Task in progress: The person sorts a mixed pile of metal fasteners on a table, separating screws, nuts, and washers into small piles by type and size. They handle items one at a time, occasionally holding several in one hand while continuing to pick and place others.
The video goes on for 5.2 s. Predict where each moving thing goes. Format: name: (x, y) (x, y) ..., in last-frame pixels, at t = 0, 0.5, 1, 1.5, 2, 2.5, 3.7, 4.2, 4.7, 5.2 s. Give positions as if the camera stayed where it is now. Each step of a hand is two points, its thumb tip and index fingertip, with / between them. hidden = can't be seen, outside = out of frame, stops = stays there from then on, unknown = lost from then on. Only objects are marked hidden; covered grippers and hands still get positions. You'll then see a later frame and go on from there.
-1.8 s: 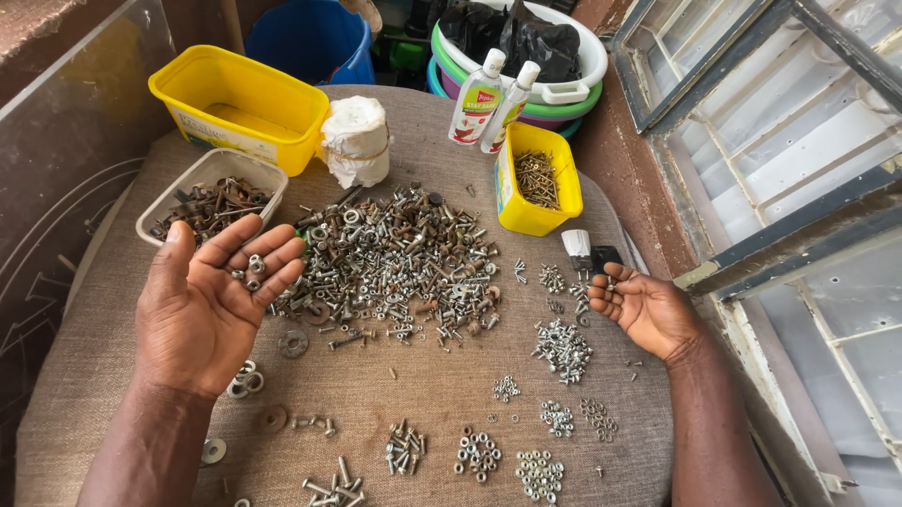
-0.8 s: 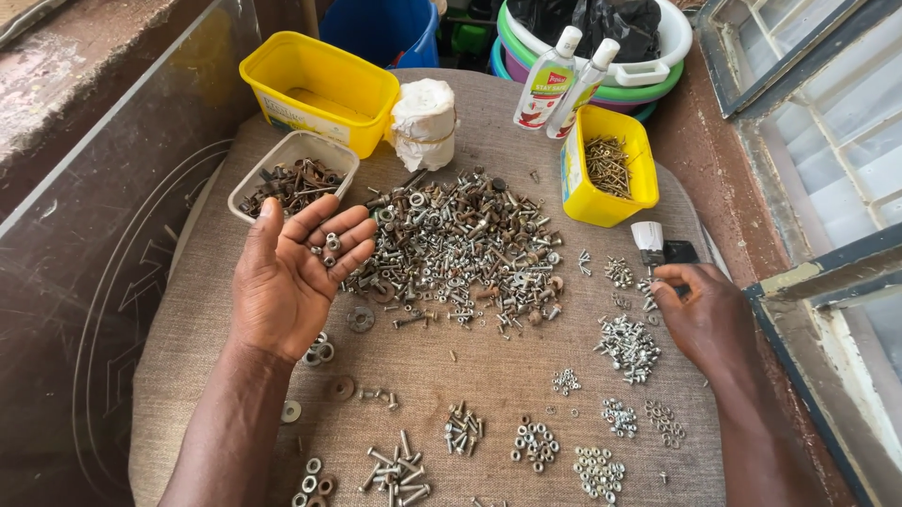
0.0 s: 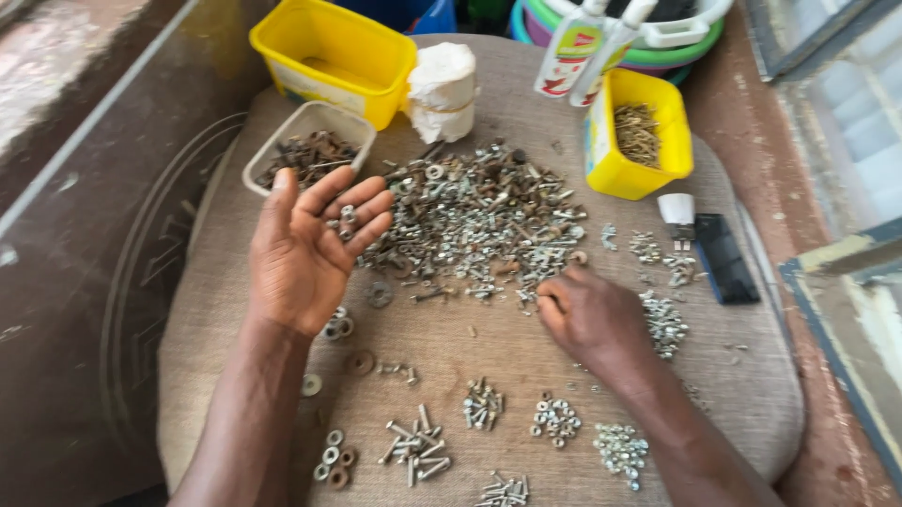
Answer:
short silver bolt: hidden hidden hidden (526, 294) (513, 382) (460, 419) stops
thin silver screw: hidden hidden hidden hidden hidden hidden (525, 281) (695, 264) hidden hidden
left hand: (284, 176)/(353, 173) (283, 176)/(352, 175) (291, 179)/(357, 175) (290, 180)/(358, 175) (297, 176)/(363, 172) (294, 175)/(360, 171) (305, 171)/(369, 172) stops
right hand: (546, 300)/(547, 306) (618, 259)/(612, 274) (556, 294)/(552, 292) (540, 291)/(524, 285) (525, 384)/(512, 376) (559, 329)/(551, 322) (538, 288)/(531, 284) (703, 255)/(695, 250) (720, 249)/(711, 242) (713, 232)/(709, 222)

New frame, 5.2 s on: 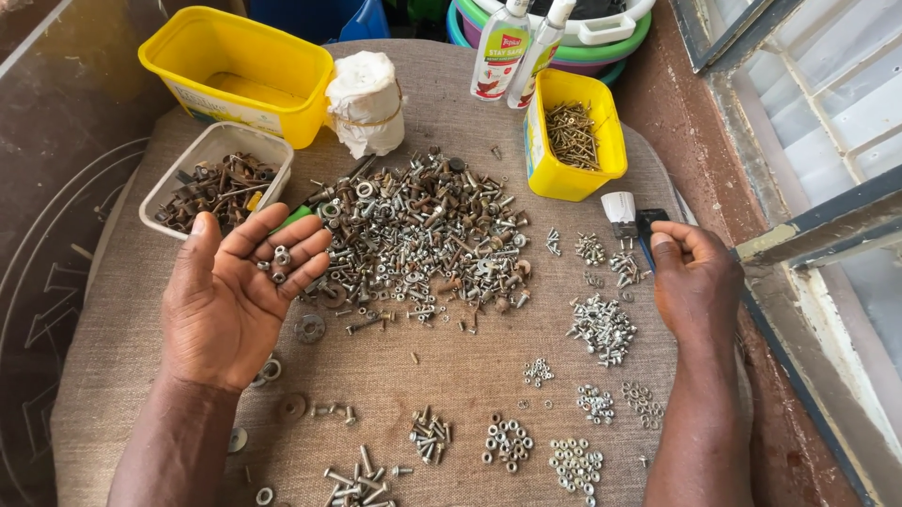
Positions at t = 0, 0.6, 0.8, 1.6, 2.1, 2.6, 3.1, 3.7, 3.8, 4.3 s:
left hand: (202, 219)/(286, 212) (215, 221)/(295, 212) (215, 221)/(296, 211) (217, 223)/(298, 209) (213, 225)/(294, 214) (212, 224)/(293, 213) (215, 224)/(295, 213) (215, 223)/(295, 211) (218, 223)/(297, 212) (227, 215)/(303, 205)
right hand: (655, 237)/(652, 227) (495, 291)/(490, 279) (474, 306)/(467, 288) (530, 259)/(508, 247) (520, 279)/(517, 279) (486, 297)/(473, 289) (476, 296)/(470, 294) (486, 294)/(476, 284) (484, 299)/(474, 291) (448, 316)/(440, 299)

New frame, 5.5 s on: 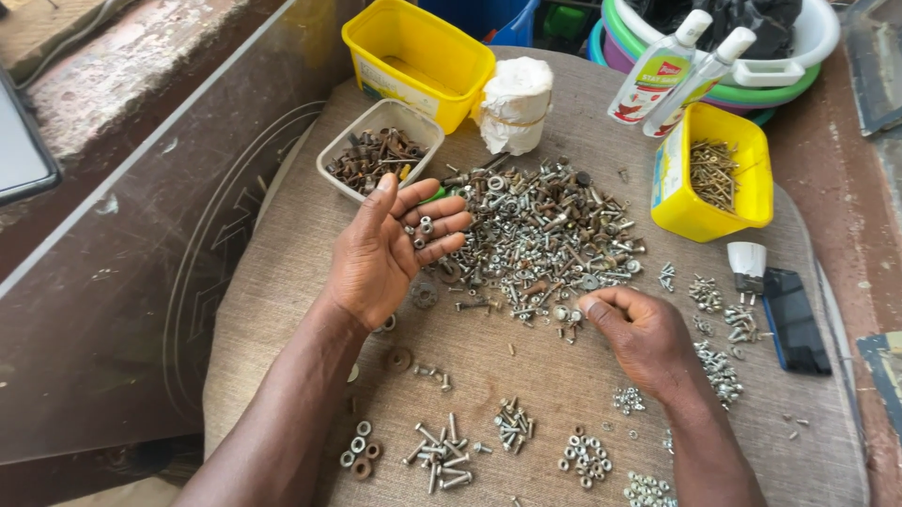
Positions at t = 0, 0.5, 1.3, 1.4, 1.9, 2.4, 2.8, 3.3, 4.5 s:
right hand: (586, 298)/(576, 303) (595, 303)/(593, 305) (566, 290)/(555, 281) (569, 292)/(557, 280) (690, 235)/(597, 247) (659, 318)/(630, 281) (721, 365)/(689, 326) (621, 304)/(605, 289) (551, 279)/(540, 282)

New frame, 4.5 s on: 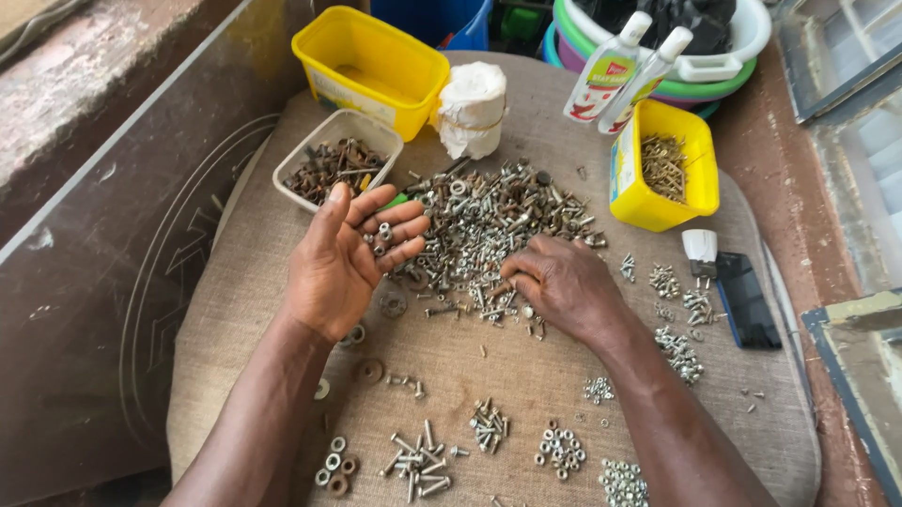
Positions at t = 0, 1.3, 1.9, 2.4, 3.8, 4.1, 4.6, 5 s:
wide-headed silver bolt: hidden hidden hidden hidden hidden hidden (452, 336) (406, 378)
right hand: (518, 281)/(508, 284) (544, 287)/(525, 281) (662, 277)/(662, 273) (705, 310)/(698, 312) (542, 274)/(534, 276) (546, 271)/(537, 272) (475, 336)/(462, 337) (437, 363)/(424, 362)

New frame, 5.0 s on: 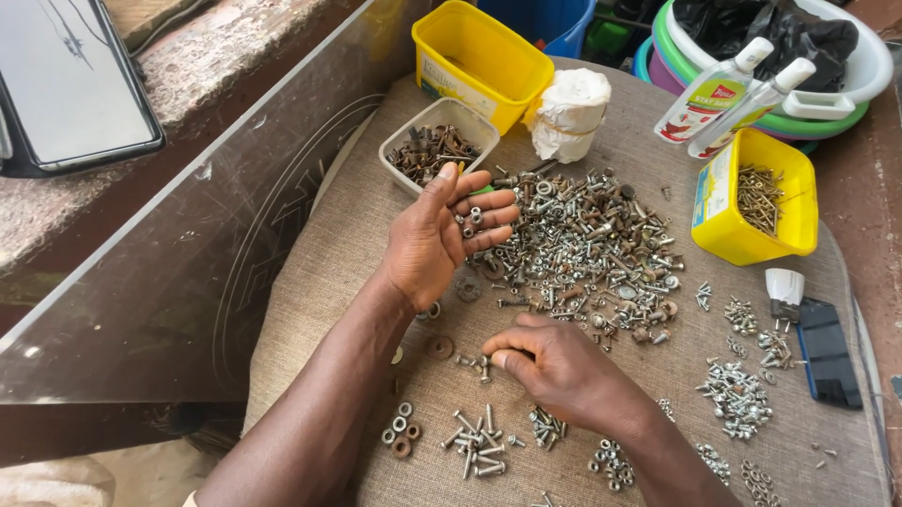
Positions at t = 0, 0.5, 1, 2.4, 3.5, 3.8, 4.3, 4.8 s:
handful of steel hex nuts: (469, 221) (469, 223) (458, 227) (456, 234) (455, 236) (453, 236) (456, 234) (462, 238)
left hand: (448, 171)/(490, 176) (450, 171)/(491, 175) (433, 174)/(478, 182) (430, 180)/(475, 191) (429, 181)/(475, 192) (427, 181)/(474, 192) (430, 177)/(477, 190) (439, 181)/(483, 194)
right hand: (499, 358)/(485, 355) (504, 365)/(495, 356) (625, 318)/(603, 306) (629, 322)/(608, 317) (635, 325)/(622, 317) (659, 311)/(643, 299) (632, 328)/(617, 314) (641, 306)/(629, 303)

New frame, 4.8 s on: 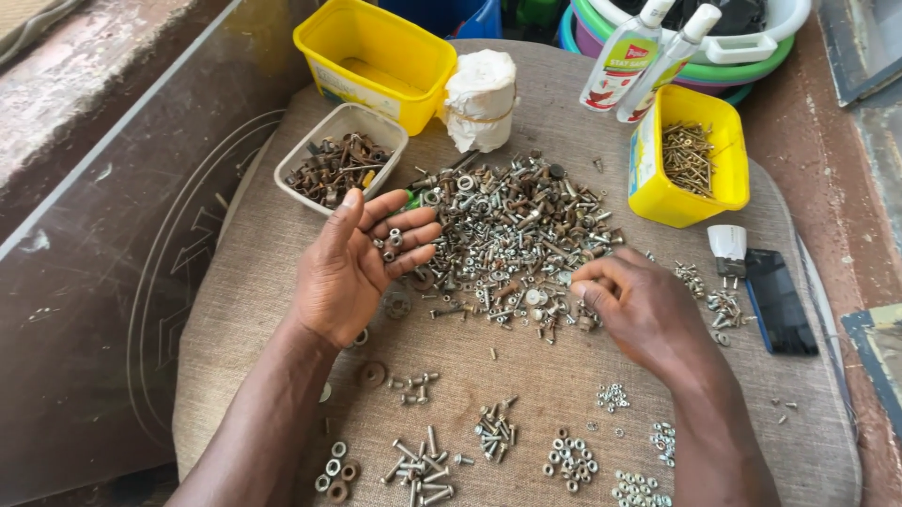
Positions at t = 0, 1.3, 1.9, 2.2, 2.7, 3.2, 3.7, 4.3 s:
short silver screw: hidden hidden (597, 313) (587, 311) (597, 308) (615, 297) hidden hidden
right hand: (584, 282)/(574, 280) (443, 475)/(431, 446) (611, 313)/(604, 312) (591, 323)/(582, 312) (615, 301)/(590, 297) (618, 301)/(607, 297) (756, 255)/(744, 244) (697, 328)/(680, 328)

